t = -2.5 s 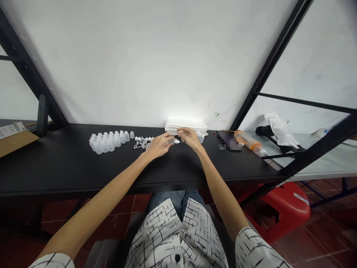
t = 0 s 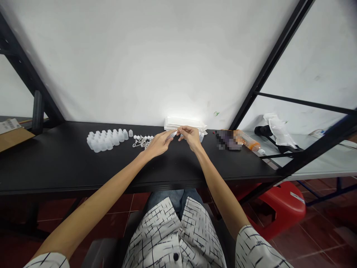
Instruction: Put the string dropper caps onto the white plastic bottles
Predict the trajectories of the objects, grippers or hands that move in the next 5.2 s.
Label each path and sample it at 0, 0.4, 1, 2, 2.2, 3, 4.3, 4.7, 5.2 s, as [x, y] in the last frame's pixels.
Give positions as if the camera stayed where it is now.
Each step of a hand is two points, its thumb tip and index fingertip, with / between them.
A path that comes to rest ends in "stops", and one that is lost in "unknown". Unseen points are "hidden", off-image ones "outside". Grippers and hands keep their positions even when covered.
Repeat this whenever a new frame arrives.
small white plastic bottle: [173, 135] [173, 135] [172, 133] [214, 134] [207, 138] [205, 138] [200, 136] [204, 138] [204, 138]
white dropper cap with string: [177, 132] [177, 132] [177, 132] [218, 130] [210, 134] [207, 133] [202, 131] [206, 133] [206, 133]
small white plastic bottle: [126, 135] [126, 135] [126, 135] [126, 135] [126, 135] [126, 135] [129, 131] [124, 123] [126, 124]
left hand: [173, 138]/[177, 130] [172, 138]/[176, 131] [170, 136]/[172, 131] [167, 138]/[166, 141] [168, 142]/[168, 144] [153, 129]/[156, 130] [132, 124]/[134, 124] [128, 114]/[131, 115] [130, 117]/[137, 118]
right hand: [178, 129]/[178, 130] [176, 131]/[176, 133] [177, 130]/[176, 128] [222, 129]/[220, 127] [213, 133]/[211, 132] [211, 132]/[209, 130] [199, 128]/[196, 127] [141, 140]/[142, 140] [144, 133]/[143, 135]

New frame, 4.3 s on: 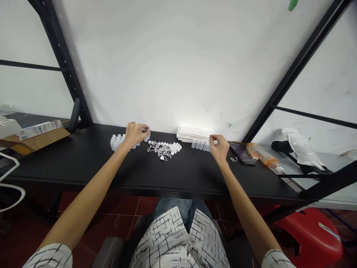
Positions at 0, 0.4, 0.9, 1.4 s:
small white plastic bottle: [146, 136] [144, 129] [145, 130] [175, 137]
white dropper cap with string: hidden [156, 144] [157, 138] [187, 143]
left hand: [149, 129]/[150, 130] [148, 121]/[149, 122] [149, 124]/[154, 125] [177, 133]/[181, 137]
right hand: [212, 138]/[209, 137] [155, 146]/[156, 146] [158, 139]/[158, 141] [185, 144]/[186, 146]

